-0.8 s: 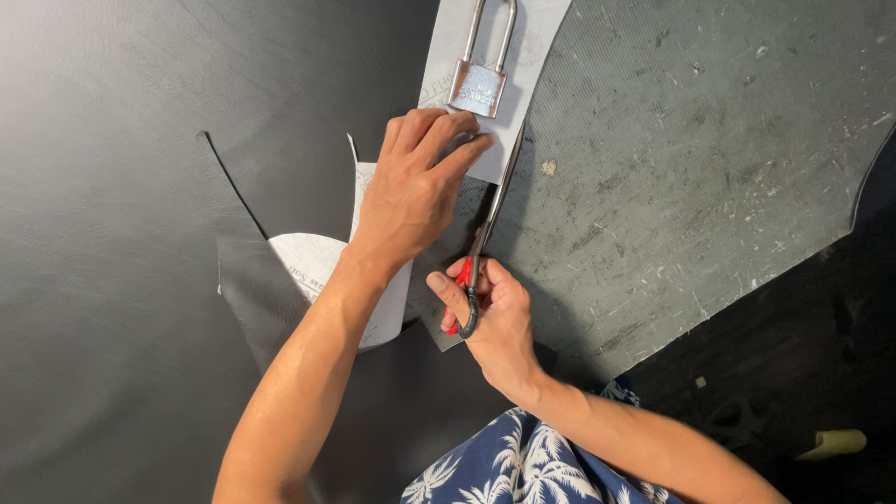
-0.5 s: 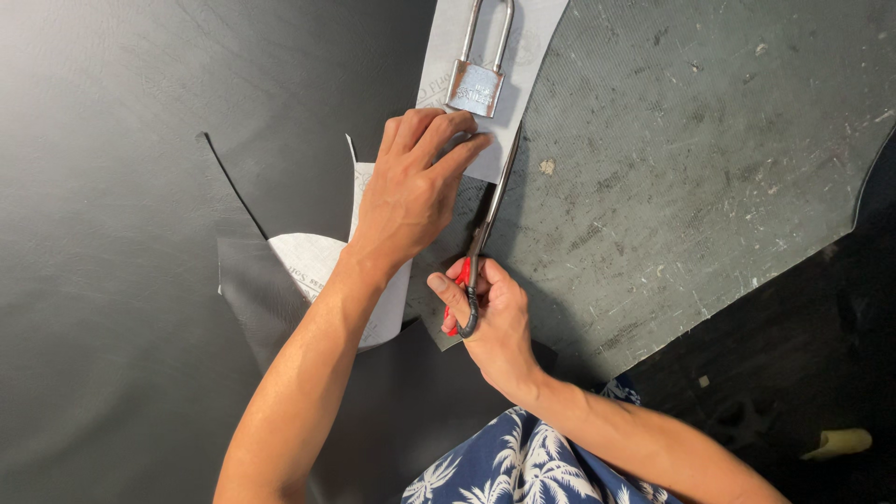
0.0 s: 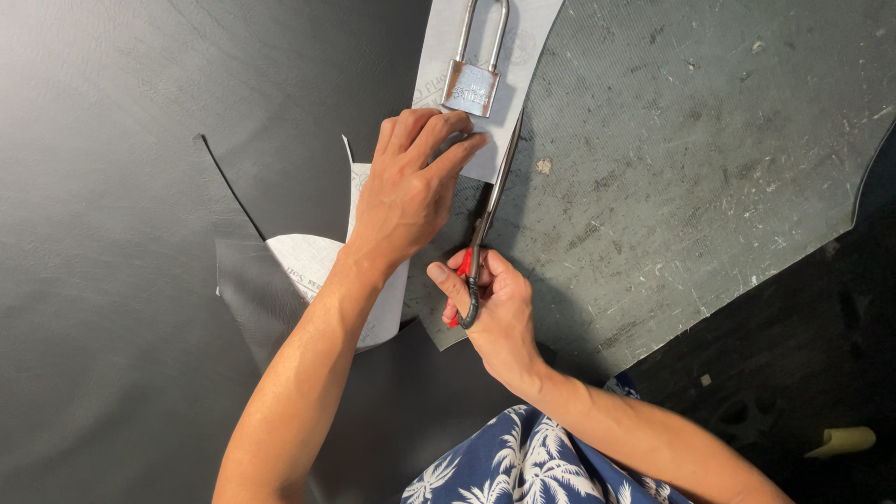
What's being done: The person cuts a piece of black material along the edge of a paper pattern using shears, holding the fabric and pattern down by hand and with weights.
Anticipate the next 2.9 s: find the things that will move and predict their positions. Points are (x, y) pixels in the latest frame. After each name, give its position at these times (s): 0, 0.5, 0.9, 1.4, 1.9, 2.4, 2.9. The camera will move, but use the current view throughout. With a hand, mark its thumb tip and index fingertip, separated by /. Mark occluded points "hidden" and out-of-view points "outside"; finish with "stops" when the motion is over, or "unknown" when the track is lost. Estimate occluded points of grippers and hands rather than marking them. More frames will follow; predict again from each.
red and black handled shears: (480, 234) (485, 254) (566, 232) outside outside outside outside
small metal weight: hidden hidden (464, 125) (509, 16) outside hidden hidden
left hand: (455, 164)/(481, 136) (457, 173)/(477, 146) (477, 146)/(497, 128) (525, 50)/(539, 20) outside unknown
right hand: (435, 271)/(449, 272) (451, 301)/(466, 298) (547, 281)/(558, 279) outside outside outside outside

